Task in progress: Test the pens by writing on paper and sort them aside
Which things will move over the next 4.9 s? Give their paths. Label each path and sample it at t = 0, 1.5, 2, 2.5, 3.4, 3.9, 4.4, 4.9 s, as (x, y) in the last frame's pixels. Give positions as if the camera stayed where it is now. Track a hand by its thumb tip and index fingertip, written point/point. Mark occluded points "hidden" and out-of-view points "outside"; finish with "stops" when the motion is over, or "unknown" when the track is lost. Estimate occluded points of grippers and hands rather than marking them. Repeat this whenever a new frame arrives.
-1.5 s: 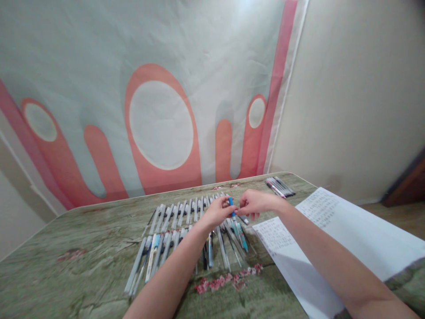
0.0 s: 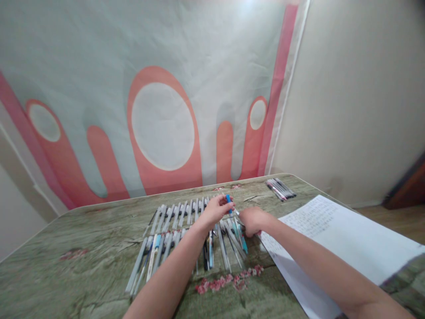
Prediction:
thin ink refill: hidden (235, 184) (227, 183) (228, 183) (240, 190) (240, 190) (236, 192) (234, 194)
white and grey pen top section: (244, 220) (244, 220) (244, 220) (248, 205) (256, 174) (256, 175) (247, 182) (245, 184)
right hand: (252, 234)/(252, 231) (236, 193)/(239, 195) (241, 216)/(243, 214) (245, 213)/(248, 216) (248, 175)/(245, 175) (247, 177)/(245, 177) (239, 188)/(238, 187) (238, 190)/(236, 192)

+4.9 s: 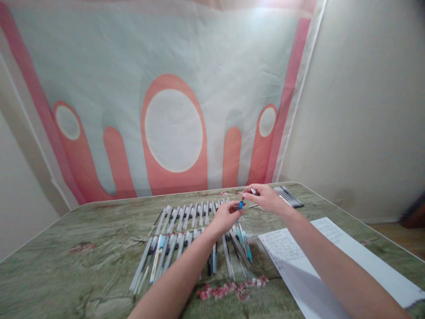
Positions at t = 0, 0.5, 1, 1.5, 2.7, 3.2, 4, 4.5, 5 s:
blue pen barrel: (240, 206) (239, 205) (241, 206) (243, 209) (239, 203) (235, 202) stops
white and grey pen top section: (254, 191) (251, 192) (262, 185) (255, 186) (250, 192) (249, 192) (244, 187) stops
left hand: (245, 212)/(247, 205) (245, 211)/(247, 203) (247, 213)/(248, 207) (249, 216)/(250, 209) (241, 208)/(244, 204) (237, 205)/(237, 203) stops
right hand: (246, 195)/(244, 197) (243, 195)/(243, 198) (265, 173)/(256, 179) (262, 175)/(252, 180) (246, 199)/(242, 198) (241, 194)/(243, 201) (243, 192)/(236, 192) (244, 192)/(237, 189) (242, 193)/(238, 194)

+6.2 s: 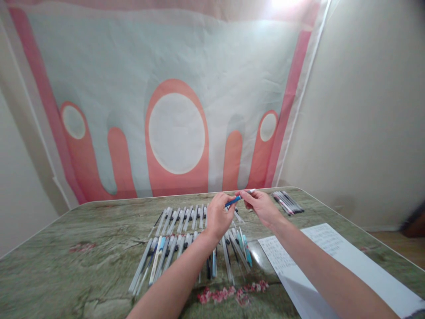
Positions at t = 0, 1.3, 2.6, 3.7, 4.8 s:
blue pen barrel: (234, 201) (258, 193) (351, 231) (349, 231) (253, 214)
white and grey pen top section: (250, 192) (260, 197) (369, 228) (366, 227) (256, 225)
left hand: (237, 204)/(237, 202) (271, 225)/(258, 202) (314, 307)/(301, 277) (313, 307)/(300, 278) (290, 265)/(286, 257)
right hand: (242, 193)/(237, 195) (255, 191)/(251, 185) (333, 233)/(336, 238) (333, 233)/(335, 237) (247, 208)/(244, 202)

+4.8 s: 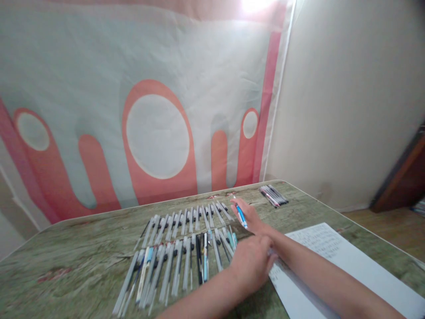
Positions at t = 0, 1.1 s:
left hand: (276, 260)/(272, 252) (250, 231)/(250, 220)
right hand: (235, 208)/(231, 202) (236, 210)/(236, 214)

